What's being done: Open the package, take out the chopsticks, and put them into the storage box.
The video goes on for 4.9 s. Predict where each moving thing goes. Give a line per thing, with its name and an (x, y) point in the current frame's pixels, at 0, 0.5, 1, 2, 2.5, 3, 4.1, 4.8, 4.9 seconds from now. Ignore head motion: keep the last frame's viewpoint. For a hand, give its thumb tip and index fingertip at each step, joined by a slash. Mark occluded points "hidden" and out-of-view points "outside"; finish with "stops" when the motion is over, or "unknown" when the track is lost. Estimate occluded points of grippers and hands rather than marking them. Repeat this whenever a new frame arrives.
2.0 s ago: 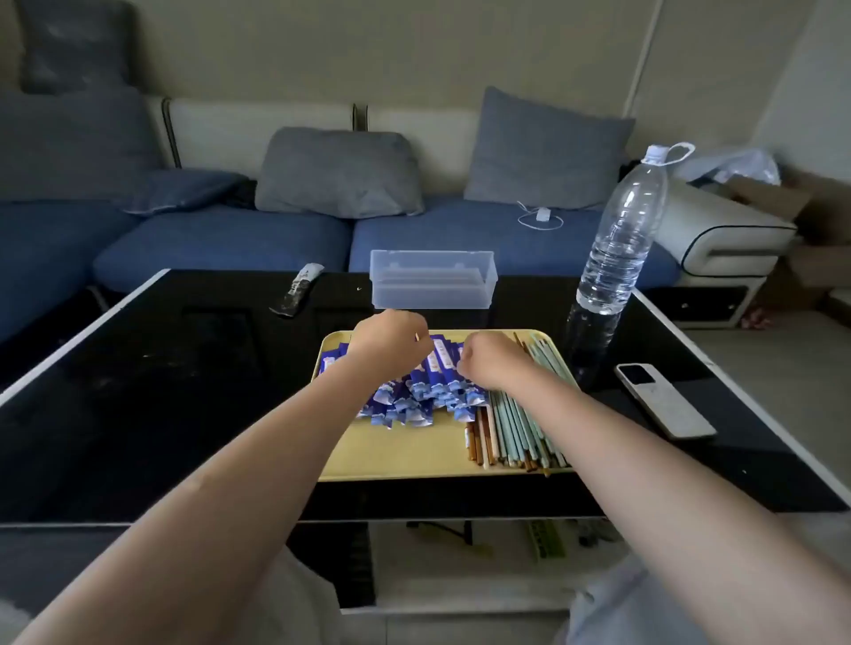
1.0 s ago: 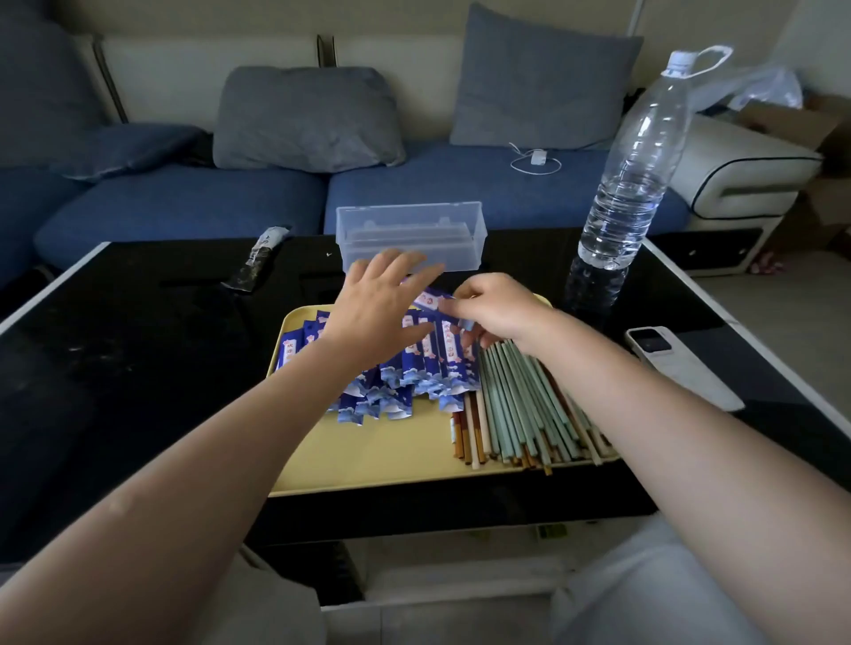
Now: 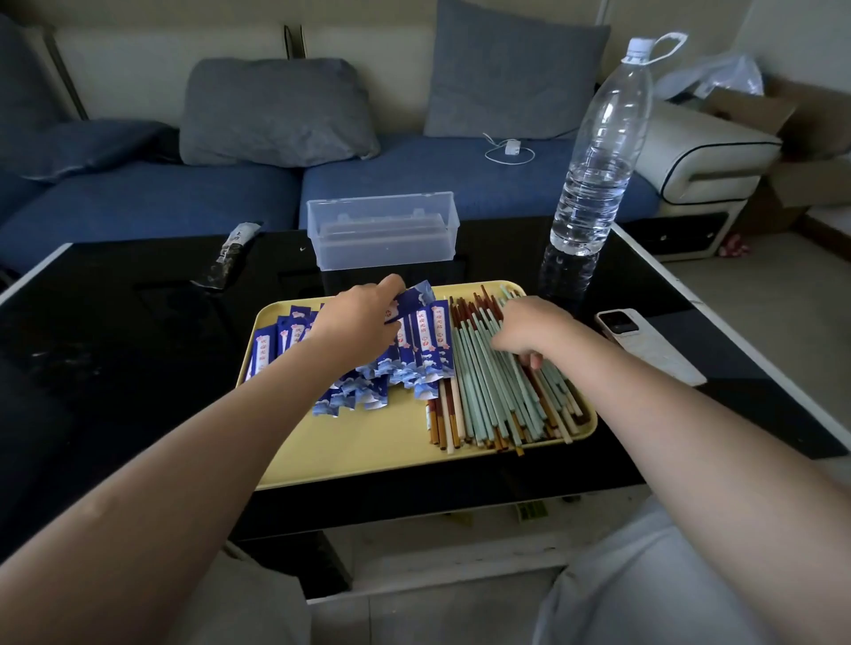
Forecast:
blue paper chopstick sleeve: (392, 310) (394, 307) (391, 313) (390, 337) (386, 335) (337, 347) (378, 349) (365, 350) (362, 349)
pale green chopstick: hidden (482, 294) (491, 280) (437, 281) (400, 315) (347, 329) (388, 335) (379, 338) (375, 337)
left hand: (401, 316)/(397, 289) (410, 309)/(395, 293) (424, 300)/(424, 278) (425, 292)/(421, 317) (417, 290)/(416, 316) (363, 313)/(368, 326) (407, 306)/(410, 325) (396, 319)/(395, 338) (384, 316)/(390, 331)
right hand: (498, 338)/(514, 340) (467, 285)/(463, 296) (452, 281)/(441, 274) (468, 277)/(453, 266) (454, 290)/(440, 265) (432, 325)/(443, 297) (437, 344)/(442, 343) (412, 336)/(428, 341) (407, 333)/(420, 341)

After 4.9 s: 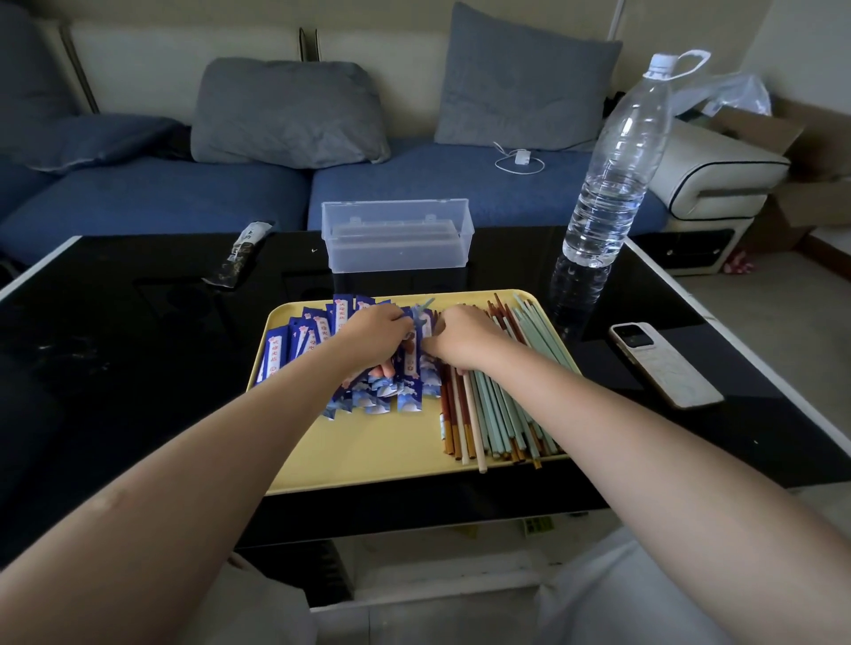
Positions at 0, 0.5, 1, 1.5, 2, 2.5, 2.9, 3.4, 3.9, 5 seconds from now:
blue paper chopstick sleeve: (378, 354) (398, 351) (397, 355) (413, 363) (413, 374) (418, 382) (421, 381) (414, 370) (411, 367) (421, 372)
pale green chopstick: (391, 342) (410, 339) (410, 344) (424, 352) (423, 358) (425, 365) (426, 365) (421, 350) (423, 348) (429, 357)
pale green chopstick: hidden hidden hidden hidden hidden hidden hidden (502, 244) (499, 269) (431, 358)
left hand: (401, 321)/(405, 337) (432, 313)/(429, 334) (421, 328)/(421, 327) (439, 334)/(432, 342) (452, 326)/(451, 339) (447, 331)/(447, 332) (445, 332)/(444, 332) (438, 318)/(441, 327) (449, 315)/(446, 338) (457, 323)/(457, 333)
right hand: (423, 339)/(436, 348) (453, 349)/(469, 347) (442, 381)/(465, 361) (506, 359)/(527, 365) (500, 350)/(509, 339) (500, 346)/(511, 331) (479, 341)/(496, 343) (491, 262)/(481, 261) (496, 261)/(479, 280) (499, 310)/(498, 317)

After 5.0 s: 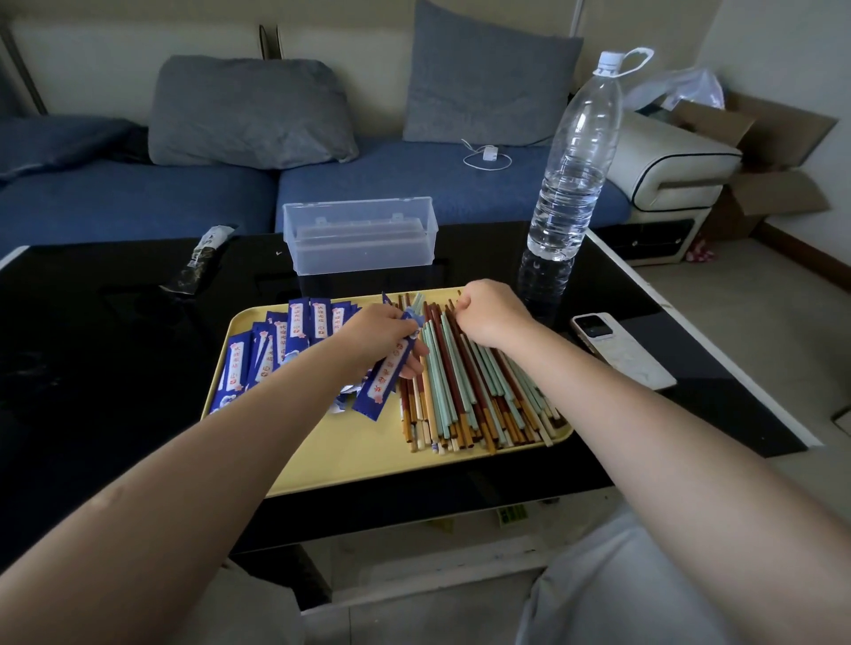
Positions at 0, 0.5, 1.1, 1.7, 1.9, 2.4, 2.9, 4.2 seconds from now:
clear plastic storage box: (360, 237) (360, 237) (360, 237) (379, 239) (379, 249) stops
blue paper chopstick sleeve: (386, 372) (383, 305) (424, 198) (399, 194) (384, 220) (358, 271) (360, 289) (360, 289)
pale green chopstick: (392, 356) (390, 296) (432, 196) (408, 191) (392, 212) (364, 264) hidden hidden
pale green chopstick: (395, 358) (392, 298) (432, 198) (408, 194) (392, 214) (364, 265) hidden hidden
left hand: (418, 321)/(420, 331) (394, 269)/(392, 277) (317, 231)/(308, 187) (343, 235)/(337, 207) (326, 249)/(328, 250) (329, 253)/(330, 257) (330, 268)/(335, 250) (397, 326)/(391, 321)
right hand: (461, 307)/(461, 313) (421, 262)/(404, 267) (472, 193)/(464, 196) (446, 188)/(442, 191) (425, 191)/(419, 203) (375, 247)/(388, 258) (375, 307)/(392, 317) (422, 356)/(440, 359)

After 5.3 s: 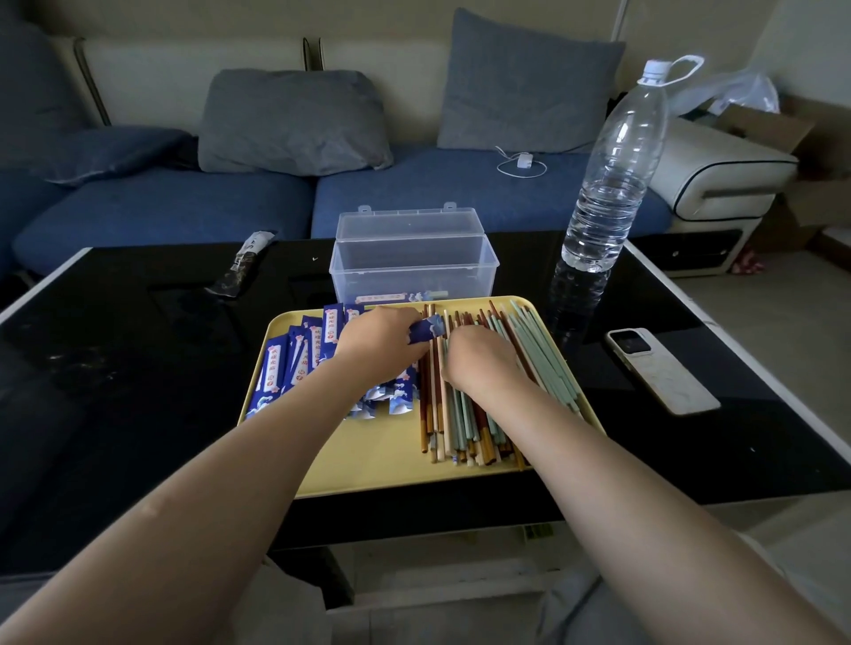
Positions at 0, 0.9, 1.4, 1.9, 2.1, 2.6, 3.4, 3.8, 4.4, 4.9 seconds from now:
blue paper chopstick sleeve: (403, 334) (405, 313) (384, 349) (395, 357) (400, 357) (403, 373) (395, 368) (400, 363) (403, 367) (403, 358)
pale green chopstick: hidden (478, 327) (500, 264) (442, 309) (422, 334) (416, 356) (408, 350) stops
pale green chopstick: hidden hidden hidden hidden hidden hidden (475, 274) (499, 278) (445, 321) (418, 347)
left hand: (424, 332)/(415, 329) (433, 313)/(422, 321) (415, 299)/(425, 314) (426, 307)/(431, 338) (429, 318)/(434, 341) (432, 325)/(437, 336) (419, 319)/(427, 336) (426, 319)/(434, 348) (432, 319)/(439, 341) (426, 321)/(432, 338)
right hand: (460, 362)/(462, 352) (461, 313)/(455, 305) (501, 262)/(489, 266) (461, 282)/(468, 284) (480, 294)/(467, 279) (476, 354)/(490, 343) (473, 283)/(467, 282) (510, 269)/(492, 277) (471, 290)/(479, 286) (468, 299)/(462, 300)

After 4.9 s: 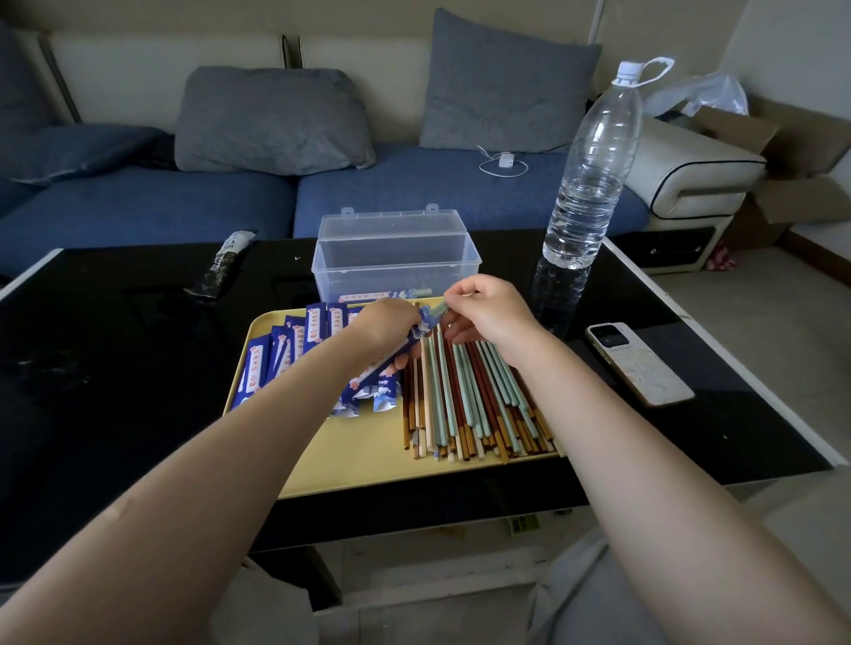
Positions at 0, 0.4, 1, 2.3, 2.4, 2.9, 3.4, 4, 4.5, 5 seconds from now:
blue paper chopstick sleeve: (388, 356) (394, 251) (373, 270) hidden hidden (371, 297) stops
blue paper chopstick sleeve: hidden (385, 361) (385, 361) (426, 331) (418, 326) (398, 320) (396, 318) (397, 316) (401, 315) (385, 333)
pale green chopstick: (399, 346) (408, 249) (384, 264) hidden hidden hidden hidden hidden hidden hidden
pale green chopstick: (403, 346) (408, 252) (384, 266) hidden hidden hidden hidden hidden hidden hidden
pale green chopstick: hidden hidden hidden hidden hidden hidden (468, 310) (501, 261) (509, 262) (409, 374)
left hand: (410, 320)/(417, 336) (338, 255)/(336, 232) (341, 301)/(340, 260) (438, 334)/(418, 317) (427, 330)/(401, 319) (412, 330)/(404, 304) (421, 325)/(402, 331) (422, 324)/(414, 329) (427, 317)/(420, 319) (414, 306)/(408, 327)
right hand: (451, 297)/(446, 298) (464, 243)/(460, 245) (413, 243)/(416, 252) (415, 318)/(429, 331) (441, 298)/(445, 322) (453, 360)/(461, 350) (452, 316)/(450, 311) (496, 257)/(474, 270) (506, 258)/(481, 271) (458, 305)/(448, 310)

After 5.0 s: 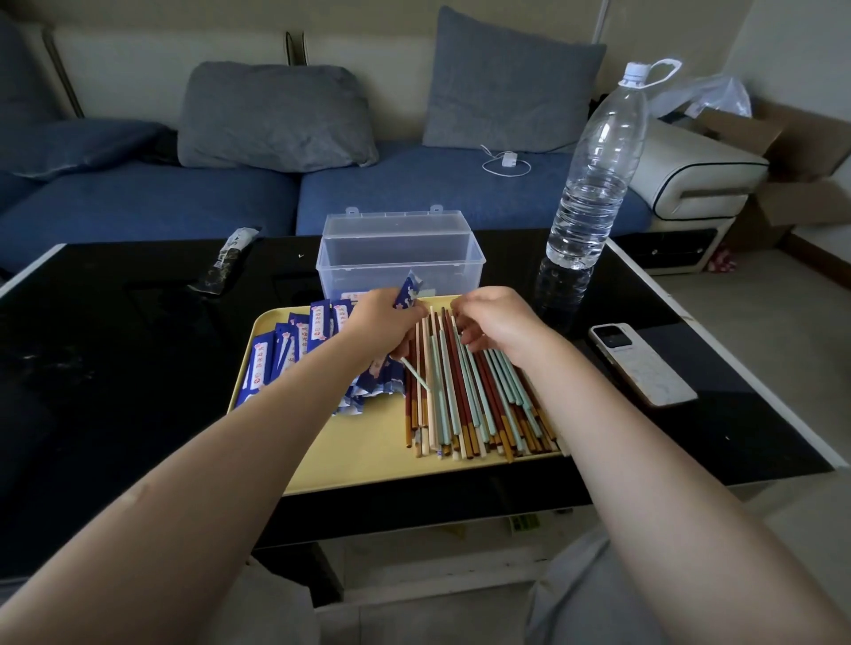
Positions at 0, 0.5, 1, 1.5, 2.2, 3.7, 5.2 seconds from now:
blue paper chopstick sleeve: (390, 330) (374, 352) (383, 356) (392, 354) (405, 377) (401, 361) (406, 252)
pale green chopstick: (412, 371) (401, 346) (496, 251) (440, 297) (411, 362) (418, 346) (415, 247)
pale green chopstick: hidden hidden hidden hidden hidden (498, 262) (416, 251)
left hand: (418, 303)/(412, 324) (391, 290)/(396, 311) (417, 316)/(418, 327) (422, 314)/(423, 327) (427, 336)/(431, 341) (432, 313)/(436, 339) (349, 299)/(350, 264)
right hand: (462, 303)/(451, 307) (394, 344)/(407, 359) (480, 264)/(472, 268) (461, 268)/(469, 247) (499, 346)/(501, 333) (486, 259)/(465, 283) (450, 239)/(449, 246)

